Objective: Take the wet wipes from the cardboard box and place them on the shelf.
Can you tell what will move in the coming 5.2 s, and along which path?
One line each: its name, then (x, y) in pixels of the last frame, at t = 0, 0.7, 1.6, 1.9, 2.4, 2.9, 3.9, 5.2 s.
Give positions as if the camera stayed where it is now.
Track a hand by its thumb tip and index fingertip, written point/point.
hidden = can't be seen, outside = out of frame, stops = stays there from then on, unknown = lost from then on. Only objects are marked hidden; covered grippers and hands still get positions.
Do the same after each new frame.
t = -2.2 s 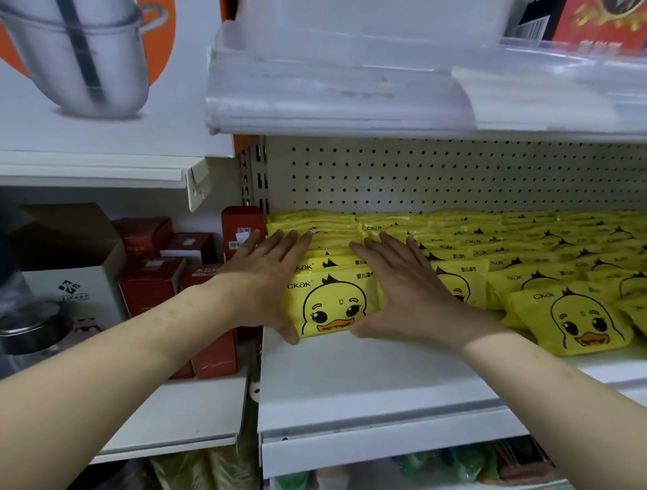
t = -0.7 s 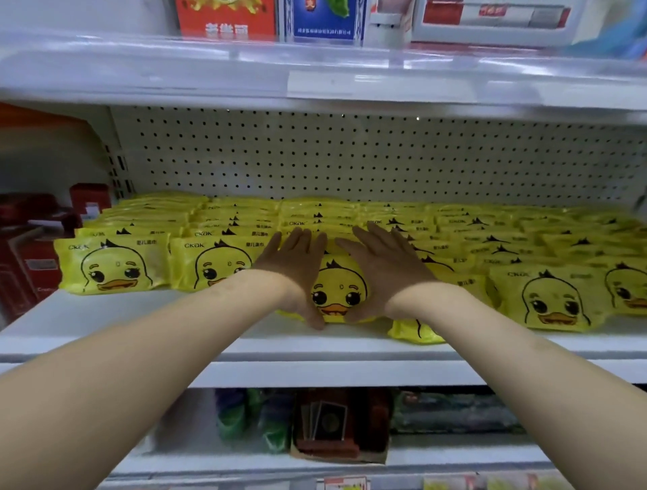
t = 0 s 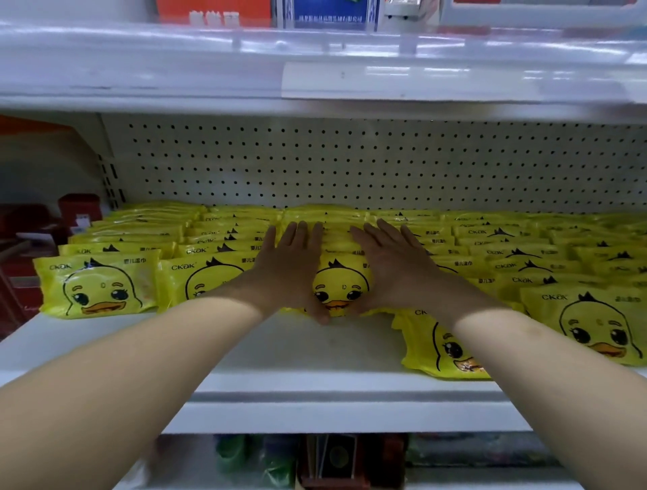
left hand: (327, 321)/(318, 220) (316, 308)/(322, 215) (325, 256)/(320, 239) (324, 261)/(320, 240) (324, 258)/(319, 253) (326, 277)/(314, 252) (334, 229)/(325, 225) (326, 240)/(323, 236)
right hand: (345, 313)/(353, 222) (346, 305)/(342, 218) (334, 252)/(345, 236) (332, 259)/(344, 239) (336, 260)/(344, 252) (336, 264)/(347, 251) (345, 232)/(352, 224) (336, 241)/(343, 237)

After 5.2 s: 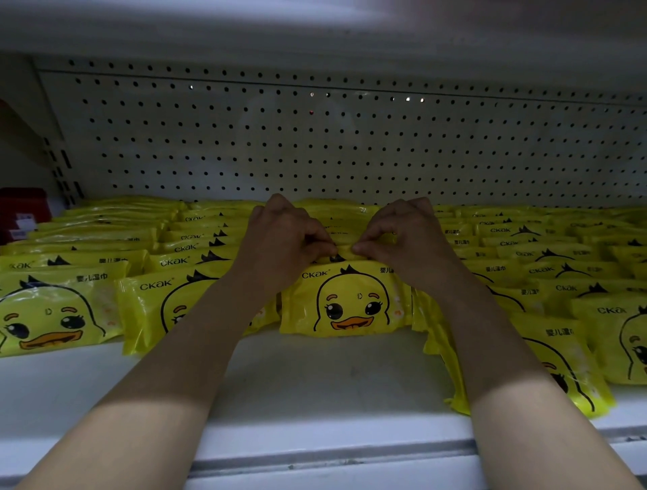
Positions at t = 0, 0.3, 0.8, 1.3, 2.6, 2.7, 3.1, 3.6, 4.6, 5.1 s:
left hand: (338, 245)/(334, 239) (334, 231)/(315, 238) (329, 234)/(326, 224) (324, 227)/(317, 228) (333, 224)/(334, 225) (332, 222)/(330, 226) (323, 218)/(320, 214) (320, 219)/(316, 216) (321, 215)/(319, 218) (316, 213)/(314, 212)
right hand: (350, 246)/(357, 240) (354, 232)/(360, 232) (352, 234)/(359, 227) (353, 232)/(362, 232) (348, 229)/(353, 228) (346, 229)/(353, 235) (347, 225)/(349, 216) (345, 228)/(352, 226) (339, 214)/(344, 216) (331, 211)/(339, 213)

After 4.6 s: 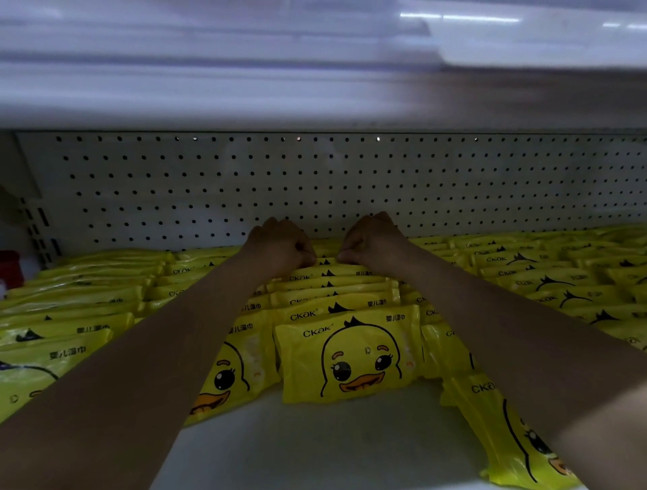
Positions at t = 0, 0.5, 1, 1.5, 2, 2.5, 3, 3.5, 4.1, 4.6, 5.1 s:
yellow duck wet wipes pack: (352, 357) (352, 357) (352, 357) (354, 358) (348, 355) (350, 349) (352, 349) (337, 365) stops
yellow duck wet wipes pack: (212, 374) (212, 374) (212, 374) (212, 374) (212, 374) (212, 374) (212, 374) (212, 374) (195, 371) (199, 364) (196, 363)
left hand: (315, 257)/(314, 259) (311, 254)/(309, 253) (305, 248)/(300, 246) (318, 349)/(303, 262) (319, 381)/(320, 262) (334, 381)/(331, 259) (334, 378)/(334, 259) (276, 384)/(270, 241) (142, 427)/(178, 277) (160, 413)/(191, 268) (243, 404)/(244, 248)
right hand: (335, 254)/(339, 255) (326, 250)/(334, 252) (328, 244)/(337, 242) (351, 328)/(342, 251) (345, 386)/(335, 268) (374, 378)/(347, 264) (394, 380)/(358, 263) (345, 370)/(335, 245) (210, 418)/(201, 281) (200, 401)/(199, 278) (298, 358)/(310, 237)

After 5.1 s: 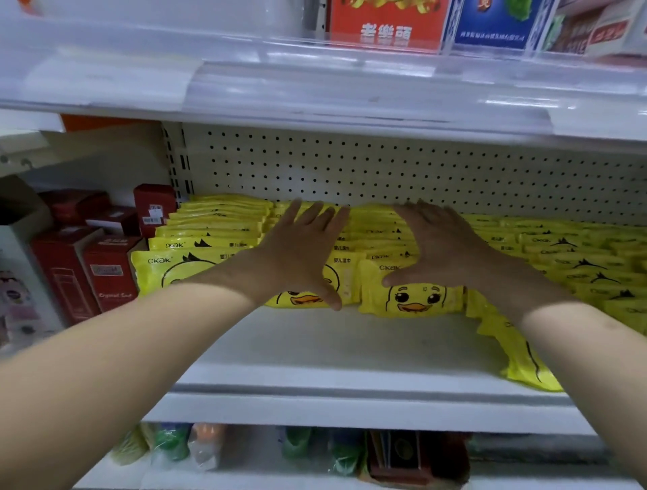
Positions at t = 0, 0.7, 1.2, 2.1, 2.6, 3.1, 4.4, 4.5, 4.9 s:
yellow duck wet wipes pack: (541, 352) (541, 352) (541, 352) (541, 352) (541, 352) (553, 350) (491, 288) (501, 290) (511, 292)
left hand: (341, 307)/(347, 203) (393, 320)/(396, 225) (546, 409)/(498, 282) outside/(585, 390) outside/(597, 347) (602, 405)/(523, 314) (480, 305)/(478, 215) (500, 306)/(483, 217) (523, 280)/(519, 256)
right hand: (380, 284)/(393, 201) (413, 305)/(429, 223) outside/(633, 301) outside outside outside/(646, 336) (515, 311)/(512, 225) (526, 302)/(522, 224) (545, 278)/(544, 256)

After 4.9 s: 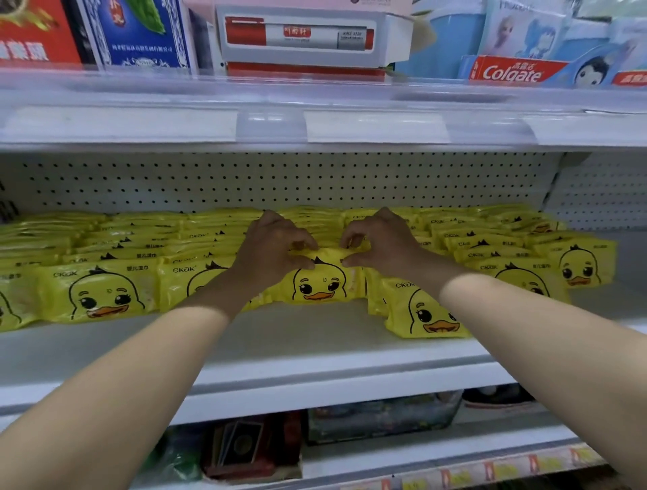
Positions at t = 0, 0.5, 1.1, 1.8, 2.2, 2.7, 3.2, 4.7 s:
yellow duck wet wipes pack: (429, 309) (429, 309) (429, 309) (429, 309) (429, 309) (429, 309) (429, 309) (405, 270)
left hand: (318, 268)/(317, 246) (310, 257)/(308, 251) (307, 247)/(302, 235) (303, 238)/(298, 236) (297, 241)/(296, 233) (318, 252)/(306, 216) (298, 301)/(311, 222) (392, 293)/(381, 212)
right hand: (338, 263)/(340, 243) (337, 261)/(343, 252) (339, 242)/(339, 233) (330, 237)/(331, 234) (327, 236)/(328, 229) (322, 238)/(327, 222) (335, 293)/(323, 214) (419, 288)/(413, 214)

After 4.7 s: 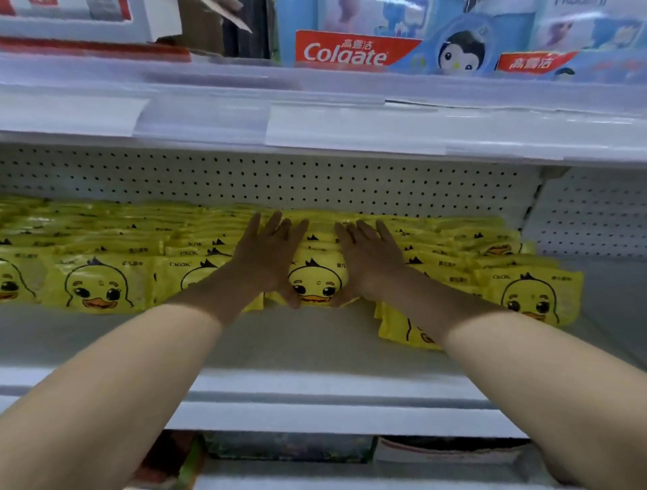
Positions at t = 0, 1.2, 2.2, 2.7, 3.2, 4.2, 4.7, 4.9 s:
yellow duck wet wipes pack: (422, 321) (422, 321) (422, 321) (422, 321) (445, 320) (429, 285) (421, 278) (419, 278)
left hand: (300, 307)/(303, 216) (314, 306)/(307, 220) (312, 272)/(304, 258) (325, 281)/(312, 243) (385, 314)/(370, 227) (412, 310)/(390, 222) (408, 300)/(395, 218) (408, 300)/(396, 218)
right hand: (329, 305)/(340, 221) (343, 309)/(345, 225) (333, 264)/(339, 255) (369, 255)/(374, 235) (439, 314)/(427, 238) (434, 313)/(423, 228) (433, 304)/(426, 222) (429, 305)/(424, 221)

